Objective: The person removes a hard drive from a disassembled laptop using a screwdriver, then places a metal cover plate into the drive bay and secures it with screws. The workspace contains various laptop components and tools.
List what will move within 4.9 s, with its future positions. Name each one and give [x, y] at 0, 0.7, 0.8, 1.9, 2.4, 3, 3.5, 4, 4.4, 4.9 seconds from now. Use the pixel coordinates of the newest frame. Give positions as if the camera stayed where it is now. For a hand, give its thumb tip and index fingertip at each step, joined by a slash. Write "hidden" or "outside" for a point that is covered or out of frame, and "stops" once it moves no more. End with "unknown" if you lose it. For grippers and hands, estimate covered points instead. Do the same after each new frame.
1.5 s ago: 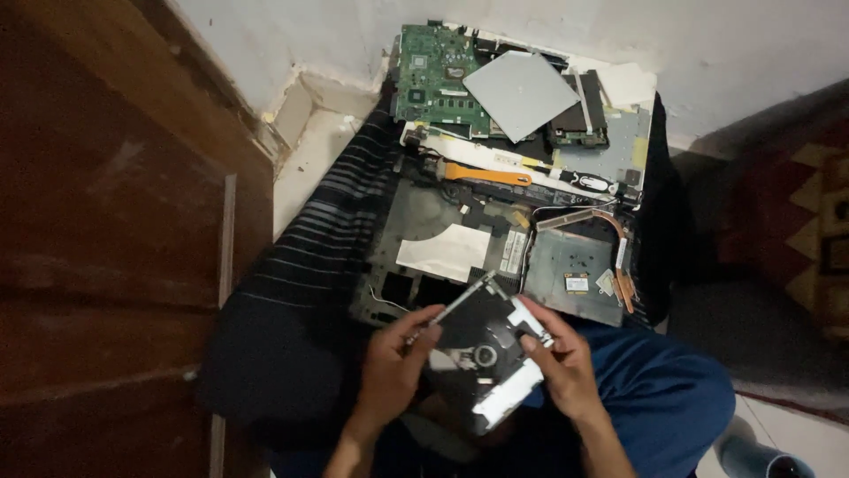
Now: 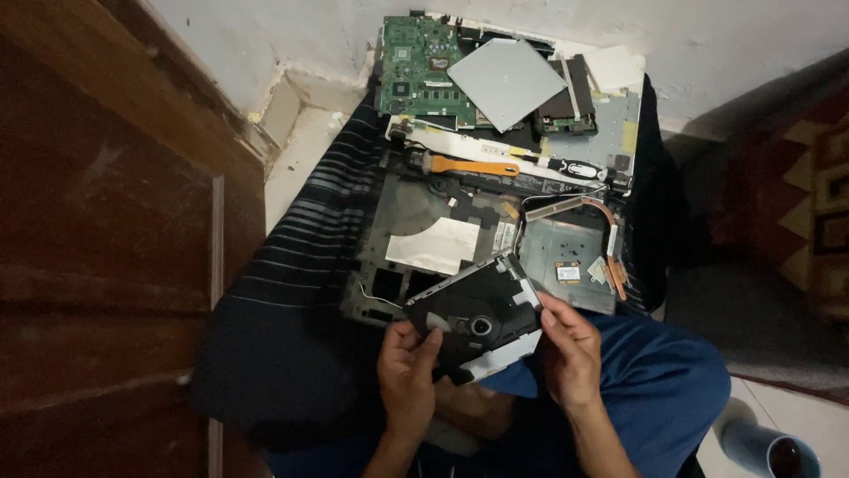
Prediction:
black optical disc drive: [475, 323] [459, 340] [456, 338] [516, 337] [514, 325] [513, 301] [518, 302] [535, 302] [529, 321] [526, 322]
left hand: [437, 333]/[427, 323] [391, 324]/[412, 310] [386, 326]/[404, 312] [479, 375]/[471, 310] [477, 343]/[473, 300] [474, 326]/[457, 297] [477, 328]/[466, 306] [483, 337]/[478, 314] [517, 405]/[477, 297] [518, 387]/[470, 314]
right hand: [545, 318]/[536, 292] [520, 326]/[510, 297] [509, 335]/[503, 298] [554, 306]/[545, 278] [545, 310]/[552, 278] [562, 313]/[559, 296] [569, 313]/[566, 297] [591, 305]/[598, 276] [581, 300]/[595, 263] [574, 303]/[574, 272]

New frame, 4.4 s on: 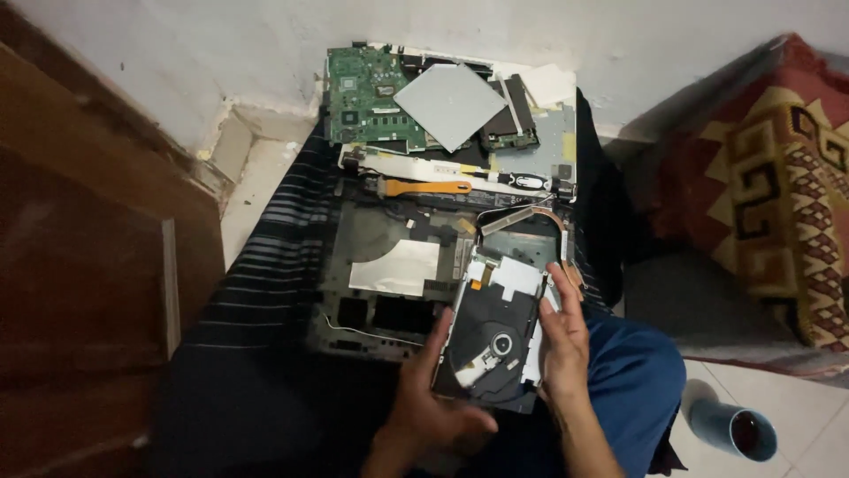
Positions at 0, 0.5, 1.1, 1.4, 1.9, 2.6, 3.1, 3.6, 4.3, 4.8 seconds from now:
black optical disc drive: [496, 329] [494, 331] [503, 326] [499, 325] [790, 328] [477, 295] [528, 219] [658, 180] [551, 253] [451, 201]
left hand: [492, 416]/[444, 312] [494, 396]/[439, 330] [487, 388]/[446, 326] [483, 390]/[441, 326] [426, 366]/[409, 322] [292, 268]/[295, 254] [320, 278]/[318, 269] [325, 272]/[322, 264] [513, 300]/[510, 273] [410, 239]/[413, 223]
right hand: [543, 304]/[553, 266] [537, 307]/[535, 277] [534, 310]/[544, 273] [531, 314]/[545, 272] [798, 363]/outside [512, 264]/[512, 225] [570, 206]/[592, 169] [668, 216]/[718, 196] [595, 232]/[606, 199] [595, 227]/[581, 207]

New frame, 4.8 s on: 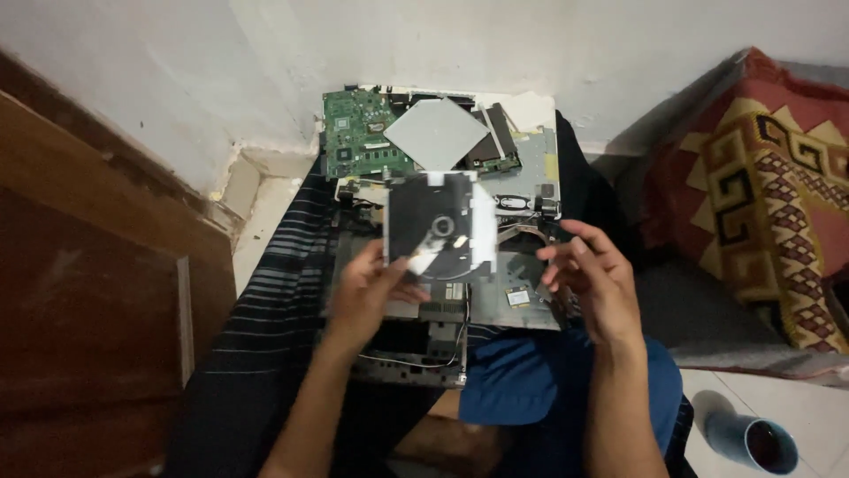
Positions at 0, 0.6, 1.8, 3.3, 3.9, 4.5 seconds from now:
black optical disc drive: [439, 226] [294, 205] [358, 241] [385, 254] [338, 247] [362, 281]
silver metal cover plate: [435, 135] [429, 137] [393, 266] [405, 310] [520, 254] [421, 272]
left hand: [402, 263]/[407, 248] [278, 242]/[278, 227] [340, 280]/[349, 250] [339, 283]/[369, 275] [326, 283]/[314, 268] [360, 315]/[379, 276]
right hand: [576, 242]/[563, 224] [432, 169]/[468, 126] [336, 336]/[333, 318] [396, 376]/[385, 277] [466, 281]/[531, 221] [359, 308]/[433, 236]

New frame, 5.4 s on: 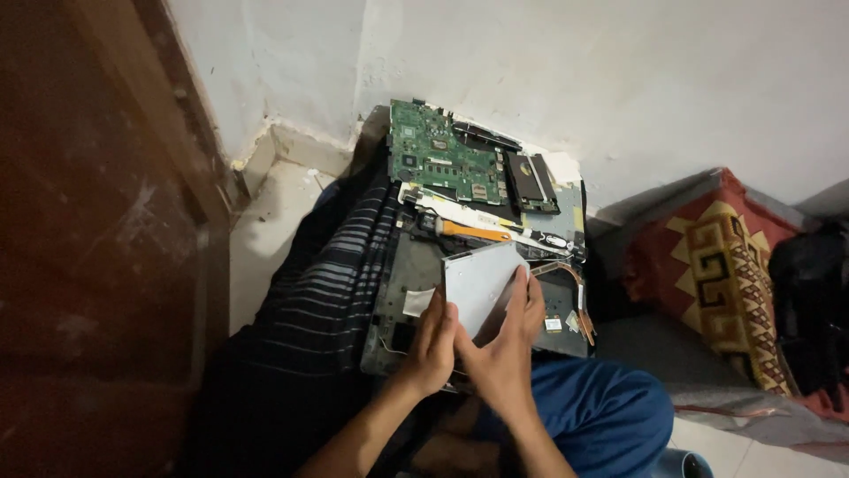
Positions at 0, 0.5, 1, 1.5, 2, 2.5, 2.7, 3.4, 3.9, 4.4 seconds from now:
silver metal cover plate: [483, 291] [489, 300] [479, 333] [469, 332] [462, 358] [447, 327] [449, 331] [431, 326] [450, 313] [447, 315]
left hand: [452, 304]/[470, 271] [446, 307]/[457, 300] [431, 326]/[437, 334] [420, 316]/[440, 317] [413, 333]/[487, 273] [442, 316]/[453, 274] [450, 326]/[460, 282] [397, 311]/[420, 269] [417, 279]/[435, 252] [411, 286]/[427, 263]
right hand: [454, 318]/[526, 270] [515, 313]/[554, 275] [544, 342]/[539, 337] [521, 364]/[520, 356] [501, 318]/[491, 327] [430, 387]/[477, 304] [432, 384]/[473, 306] [477, 345]/[493, 314] [501, 329]/[477, 361] [526, 335]/[479, 361]

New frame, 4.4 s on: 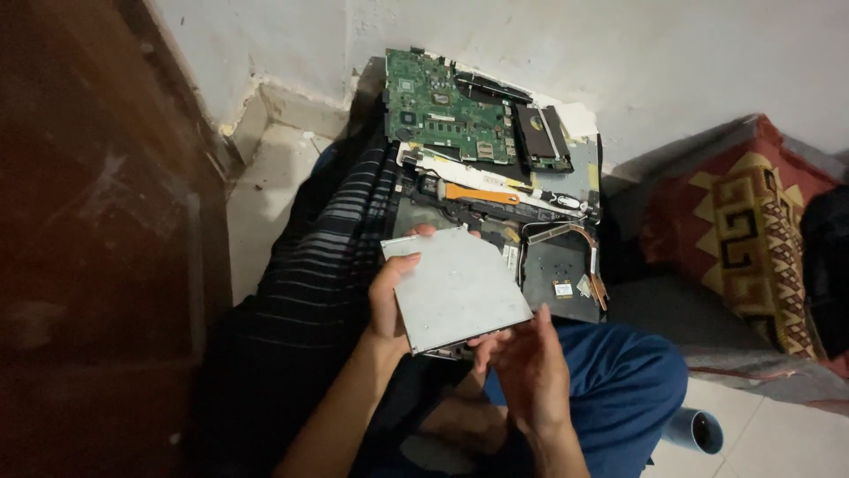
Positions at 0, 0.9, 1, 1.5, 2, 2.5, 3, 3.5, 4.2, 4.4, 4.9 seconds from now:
silver metal cover plate: [455, 288] [448, 300] [452, 303] [492, 288] [452, 279] [468, 259] [472, 262] [472, 264] [481, 266] [479, 261] [473, 260]
black and white screwdriver: [557, 199] [557, 199] [557, 199] [557, 199] [557, 199] [557, 199] [567, 198] [597, 183] [691, 245] [661, 222] [636, 205]
left hand: [416, 258]/[432, 234] [413, 286]/[435, 240] [419, 288]/[443, 245] [476, 283]/[480, 269] [440, 264]/[426, 246] [458, 246]/[443, 233] [466, 250]/[431, 240] [463, 253]/[425, 242] [480, 259]/[455, 233] [520, 273]/[507, 258] [512, 277]/[498, 257]
right hand: [539, 307]/[489, 335] [499, 323]/[488, 323] [505, 321]/[496, 313] [540, 315]/[534, 311] [491, 322]/[487, 312] [509, 303]/[510, 282] [578, 218]/[583, 191] [604, 200]/[607, 183] [705, 256]/[702, 248] [665, 227]/[672, 222] [631, 204]/[632, 204]

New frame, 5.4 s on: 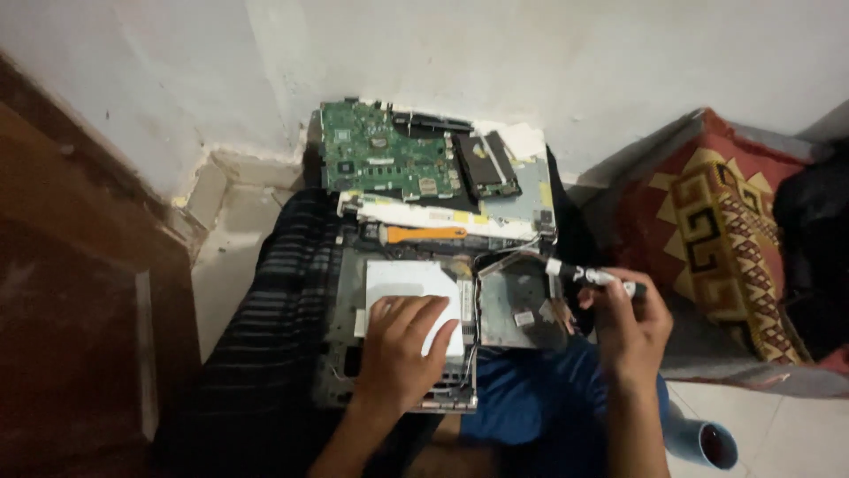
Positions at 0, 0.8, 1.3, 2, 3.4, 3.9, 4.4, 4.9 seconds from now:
black and white screwdriver: [590, 276] [528, 383] [523, 400] [515, 380] [464, 251] [461, 249] [458, 247] [495, 280]
left hand: [454, 322]/[449, 302] [437, 369]/[430, 357] [432, 375]/[422, 369] [432, 366]/[425, 373] [435, 301]/[421, 270] [433, 300]/[422, 271] [434, 300]/[420, 271] [430, 314]/[425, 295]
right hand: [612, 285]/[602, 276] [564, 397]/[554, 367] [560, 418]/[558, 385] [522, 391]/[533, 373] [474, 257]/[469, 236] [467, 259]/[461, 237] [468, 254]/[462, 234] [505, 286]/[505, 265]

